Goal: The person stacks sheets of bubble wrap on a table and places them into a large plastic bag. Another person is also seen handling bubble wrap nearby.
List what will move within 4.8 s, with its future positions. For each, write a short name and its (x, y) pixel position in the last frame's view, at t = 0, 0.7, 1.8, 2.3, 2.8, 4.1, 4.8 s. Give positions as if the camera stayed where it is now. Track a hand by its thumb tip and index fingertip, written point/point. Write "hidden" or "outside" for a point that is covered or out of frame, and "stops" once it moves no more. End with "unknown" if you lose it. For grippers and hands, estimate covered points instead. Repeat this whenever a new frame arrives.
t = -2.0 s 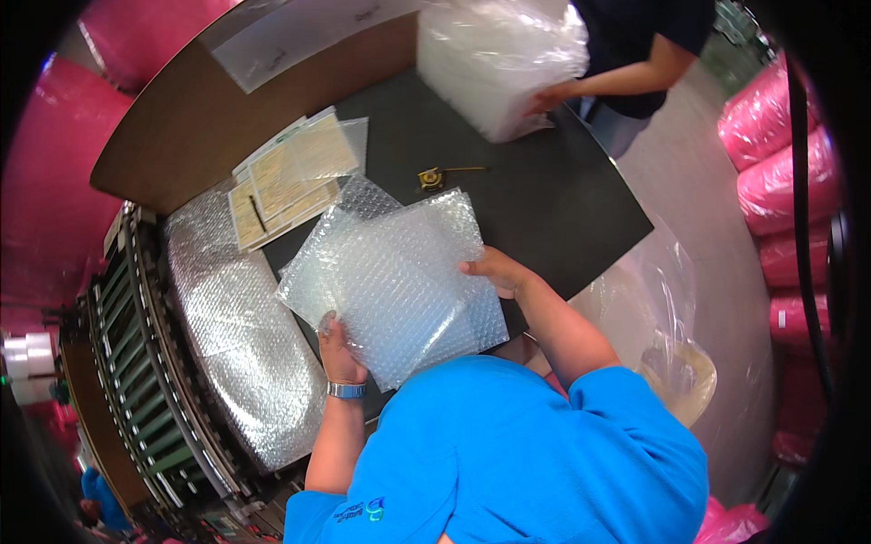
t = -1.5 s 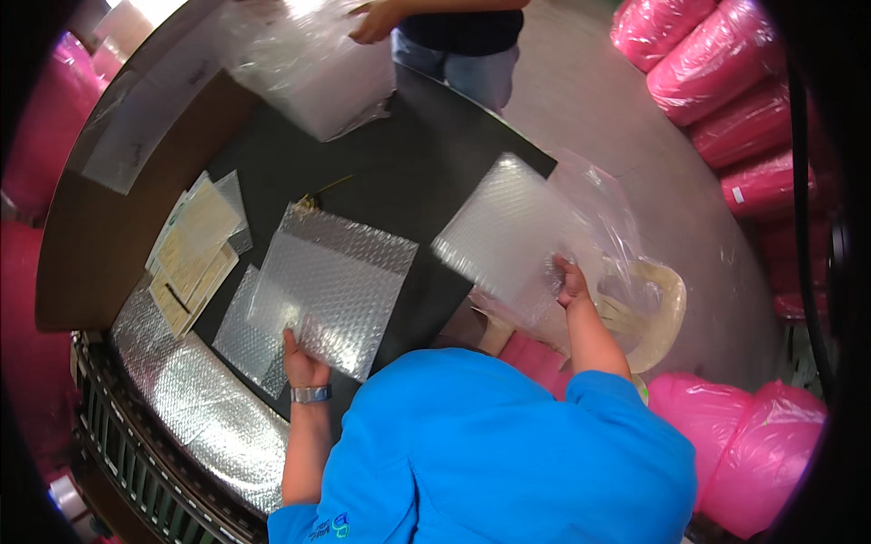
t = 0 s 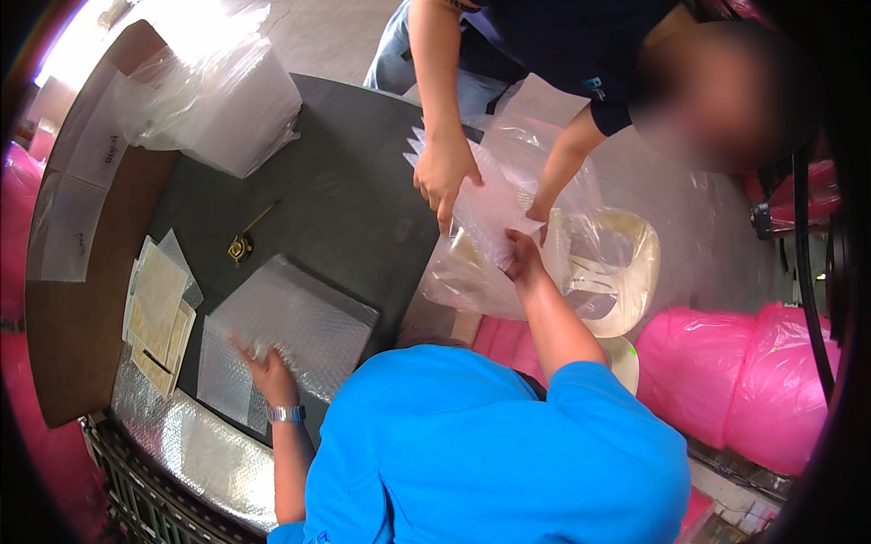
thin bunch of bubble wrap sheets: (293, 326) (436, 290) (262, 375) outside outside outside hidden
left hand: (270, 347)/(246, 327) (443, 273)/(427, 283) (282, 450)/(235, 436) outside outside outside outside
right hand: (506, 227)/(497, 222) (485, 256)/(469, 249) (325, 257)/(285, 244) outside/(281, 539) outside outside outside

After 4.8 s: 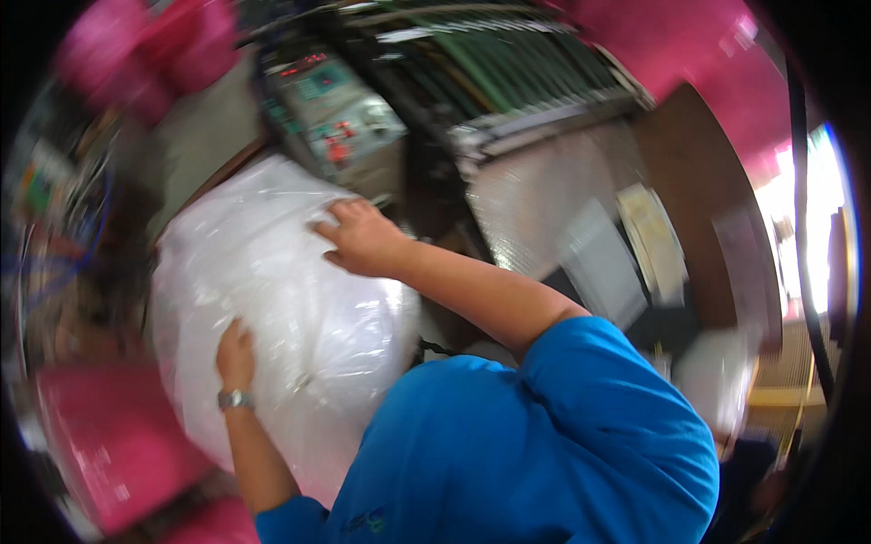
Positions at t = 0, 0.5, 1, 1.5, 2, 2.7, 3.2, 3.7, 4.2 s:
large clear plastic bag: (286, 313) (417, 306) (670, 323) stops
stack of bubble wrap sheets: (599, 265) (599, 265) (599, 265) (595, 268) (588, 308) (616, 345) (619, 333) (577, 349) (571, 348)
left hand: (245, 332)/(236, 317) (267, 218)/(250, 189) (563, 244)/(562, 227) (563, 233)/(551, 200) (566, 282)/(555, 271) (585, 338)/(583, 306) (581, 343)/(580, 308) (537, 342)/(543, 324) (531, 353)/(533, 343)
right hand: (329, 258)/(313, 225) (573, 339)/(583, 331) (626, 335)/(616, 338) (615, 300)/(609, 316) (601, 332)/(595, 328) (624, 355)/(632, 329) (627, 355)/(629, 340) (596, 360)/(598, 350) (585, 370)/(585, 361)

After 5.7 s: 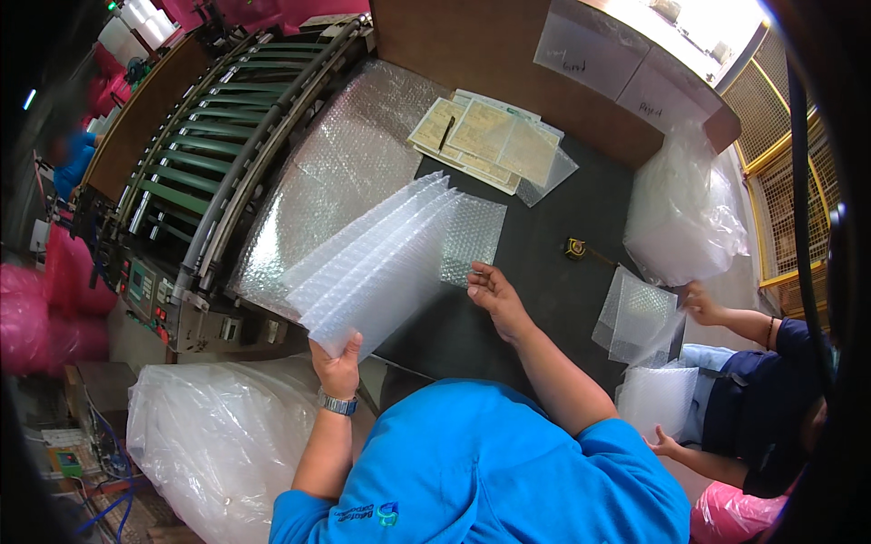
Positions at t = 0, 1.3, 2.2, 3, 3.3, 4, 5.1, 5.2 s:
stack of bubble wrap sheets: (374, 265) (365, 272) (405, 294) (396, 308) (393, 306) (406, 297) (418, 299) (420, 300)
single bubble wrap sheet: hidden hidden hidden hidden (441, 329) (443, 358) (449, 357) (451, 358)
left hand: (358, 336)/(329, 317) (335, 322)/(365, 321) (343, 322)/(362, 316) (341, 321)/(357, 321) (343, 322)/(361, 321) (361, 312)/(379, 318) (379, 314)/(390, 318) (379, 314)/(390, 318)
right hand: (471, 291)/(473, 267) (450, 291)/(439, 274) (468, 274)/(465, 261) (446, 324)/(434, 283) (436, 283)/(460, 248) (431, 342)/(423, 346) (439, 368)/(436, 371) (439, 366)/(438, 372)

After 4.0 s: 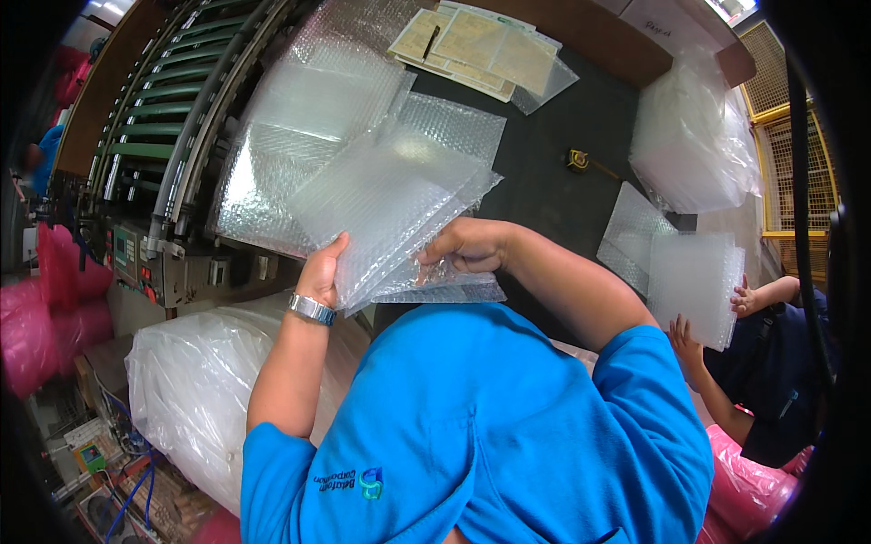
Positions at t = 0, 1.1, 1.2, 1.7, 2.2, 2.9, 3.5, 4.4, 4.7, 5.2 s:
large clear plastic bag: (211, 394) (211, 394) (211, 394) (211, 394) (211, 394) (211, 394) (211, 394) (224, 417) (218, 437) (207, 441)
stack of bubble wrap sheets: (388, 207) (402, 208) (404, 209) (373, 206) (369, 201) (519, 215) (557, 221) stops
single bubble wrap sheet: (435, 276) (443, 275) (445, 276) (432, 226) (616, 151) (656, 168) (413, 245) (145, 289) (96, 350) (161, 446)
left hand: (344, 232)/(365, 237) (364, 232)/(378, 236) (364, 232)/(378, 236) (338, 227)/(357, 224) (323, 229)/(341, 224) (472, 235)/(450, 208) (388, 262)/(377, 237) (199, 405)/(185, 414) (181, 470)/(175, 466) (161, 517)/(153, 511)
right hand: (422, 258)/(413, 264) (432, 288)/(430, 291) (432, 286)/(432, 293) (458, 226)/(453, 220) (636, 169)/(633, 161) (650, 214)/(656, 193) (473, 261)/(453, 232) (190, 304)/(171, 265) (142, 357)/(121, 338) (173, 408)/(166, 429)

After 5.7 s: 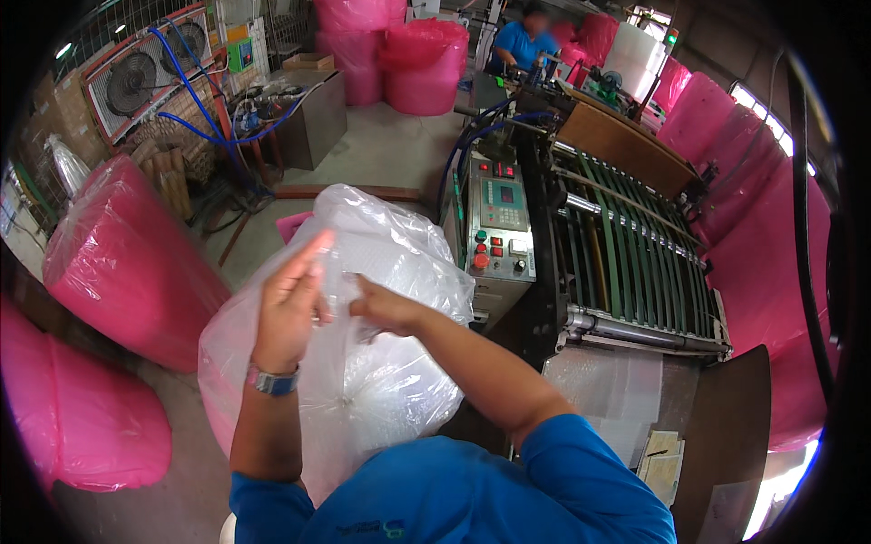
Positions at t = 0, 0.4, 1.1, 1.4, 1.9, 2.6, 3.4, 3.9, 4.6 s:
large clear plastic bag: (338, 333) (342, 331) (362, 325) (354, 314) stops
stack of bubble wrap sheets: (619, 415) (619, 415) (619, 415) (619, 415) (662, 491) (667, 442) (655, 438) (639, 476) (616, 516)
left hand: (314, 266)/(322, 237) (345, 327)/(344, 309) (373, 280)/(365, 263) (555, 386)/(564, 370) (619, 439)/(625, 433) (601, 446)/(608, 416) (584, 438)/(600, 419) (574, 450)/(573, 423) (540, 477)/(559, 462)
right hand: (351, 315)/(348, 286) (450, 288)/(464, 259) (534, 489)/(552, 485) (571, 525)/(571, 530) (579, 529)/(573, 542) (586, 493)/(585, 499) (581, 491)/(577, 492) (562, 522)/(572, 516) (569, 536)/(572, 527)

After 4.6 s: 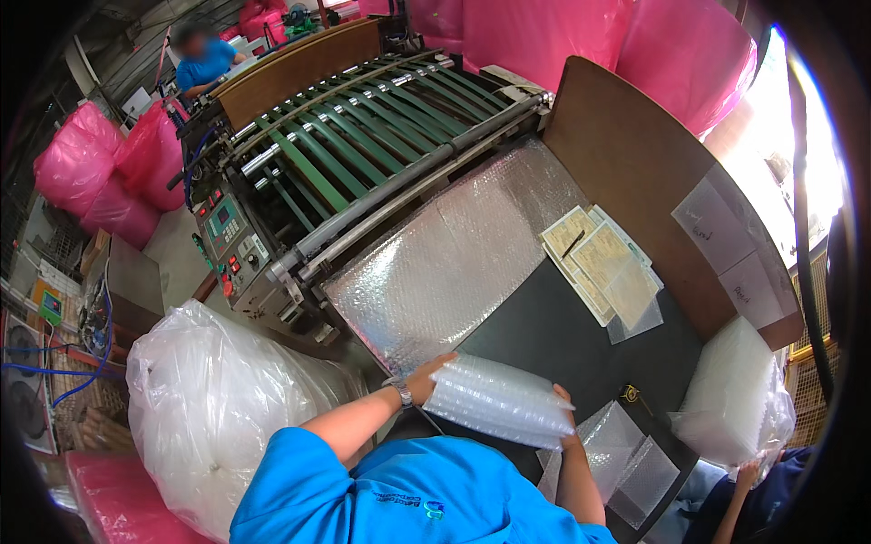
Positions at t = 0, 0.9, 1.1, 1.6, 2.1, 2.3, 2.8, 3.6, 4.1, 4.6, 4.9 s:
stack of bubble wrap sheets: (498, 400) (514, 368) (506, 402) (494, 381) (514, 398) (513, 408) (498, 348) (399, 295) (427, 318) (435, 330) (442, 334)
left hand: (451, 385)/(457, 357) (463, 394)/(435, 332) (474, 415)/(470, 347) (463, 384)/(458, 352) (457, 415)/(455, 360) (458, 413)/(463, 373) (460, 385)/(451, 360) (374, 352)/(356, 334) (410, 364)/(400, 345) (413, 373)/(399, 351) (405, 379)/(386, 349)
right hand: (558, 398)/(556, 385) (554, 407)/(566, 381) (540, 423)/(546, 394) (549, 384)/(576, 349) (548, 413)/(551, 393) (547, 412)/(546, 399) (539, 377)/(543, 363) (508, 409)/(523, 387) (541, 344)/(545, 325) (554, 326)/(553, 315) (528, 333)/(526, 320)

